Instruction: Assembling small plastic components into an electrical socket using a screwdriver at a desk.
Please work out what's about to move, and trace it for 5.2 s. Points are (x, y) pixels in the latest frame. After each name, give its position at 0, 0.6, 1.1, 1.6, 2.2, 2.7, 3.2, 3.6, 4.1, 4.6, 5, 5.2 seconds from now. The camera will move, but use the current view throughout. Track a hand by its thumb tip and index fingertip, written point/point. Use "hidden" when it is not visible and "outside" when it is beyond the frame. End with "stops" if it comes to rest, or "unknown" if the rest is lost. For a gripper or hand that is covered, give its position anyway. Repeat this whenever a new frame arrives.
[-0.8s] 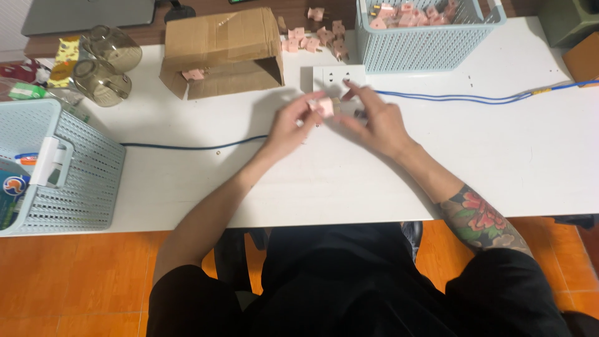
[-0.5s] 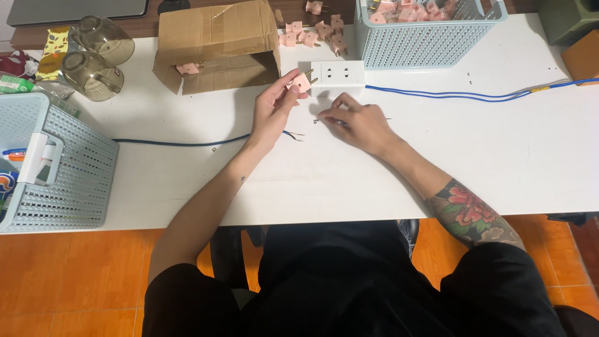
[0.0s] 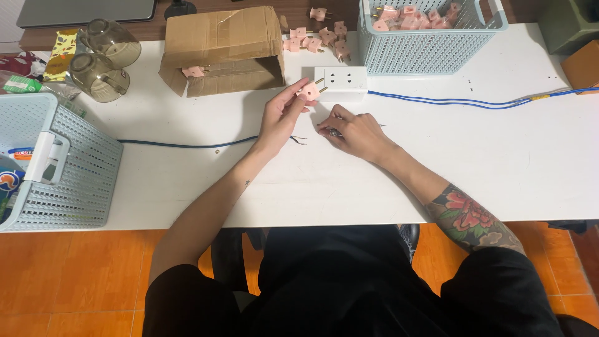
pink two-pin plug: (310, 92) (323, 109) (328, 110) (298, 76) (310, 89) (311, 90) (327, 103) (326, 99) (326, 97) (328, 100) stops
small screwdriver: (337, 133) (348, 120) (361, 109) (339, 124) (344, 118) (337, 123) (345, 113) (345, 111) (345, 114) (357, 105) (366, 99) (365, 90)
tiny metal screw: (322, 125) (322, 125) (322, 125) (322, 125) (322, 125) (325, 119) (336, 104) (335, 102) (333, 99) (335, 101) hidden hidden
left hand: (303, 97)/(307, 79) (321, 114)/(327, 98) (330, 119)/(332, 95) (292, 89)/(291, 74) (303, 95)/(305, 86) (305, 96)/(311, 90) (325, 108)/(332, 105) (325, 104)/(333, 99) (322, 103)/(330, 98) (324, 106)/(332, 101) (326, 110)/(334, 105) (320, 104)/(329, 98)
right hand: (324, 134)/(325, 130) (335, 118)/(336, 108) (334, 108)/(338, 94) (326, 122)/(325, 118) (334, 117)/(332, 114) (331, 122)/(327, 119) (335, 109)/(333, 107) (337, 107)/(335, 102) (337, 107)/(335, 102) (335, 107)/(337, 104) (334, 105)/(351, 91) (350, 95)/(350, 82)

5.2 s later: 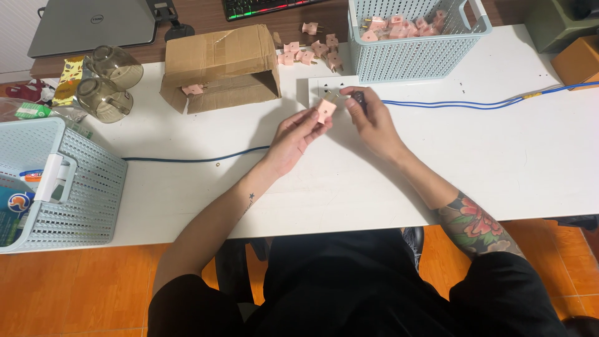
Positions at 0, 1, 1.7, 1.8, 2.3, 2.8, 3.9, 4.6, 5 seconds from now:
pink two-pin plug: (326, 110) (306, 98) (309, 99) stops
small screwdriver: (358, 98) (352, 104) (336, 108) (336, 107) (341, 106) (336, 109) (336, 109) (333, 112) (334, 113)
left hand: (316, 113)/(324, 108) (297, 101)/(304, 96) (301, 103)/(307, 99) (301, 104)/(307, 99) (306, 108)/(305, 105) (310, 113)/(307, 107) (309, 113)/(306, 106) (306, 112)/(303, 104) (304, 111)/(303, 103)
right hand: (343, 103)/(344, 91) (349, 109)/(350, 101) (348, 112)/(344, 108) (349, 111)/(345, 109) (348, 110)/(348, 106) (340, 113)/(342, 109) (340, 113)/(340, 111) (336, 115)/(336, 114) (332, 120)/(333, 116)

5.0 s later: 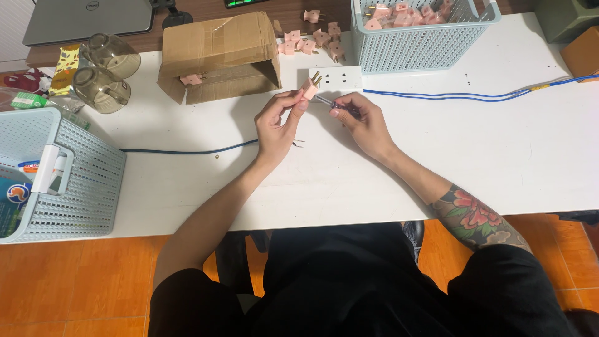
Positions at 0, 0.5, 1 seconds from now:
pink two-pin plug: (310, 90) (308, 91) (307, 107)
small screwdriver: (333, 105) (329, 110) (340, 123)
right hand: (331, 111)/(333, 108) (333, 113)/(328, 123) (331, 126)/(333, 113)

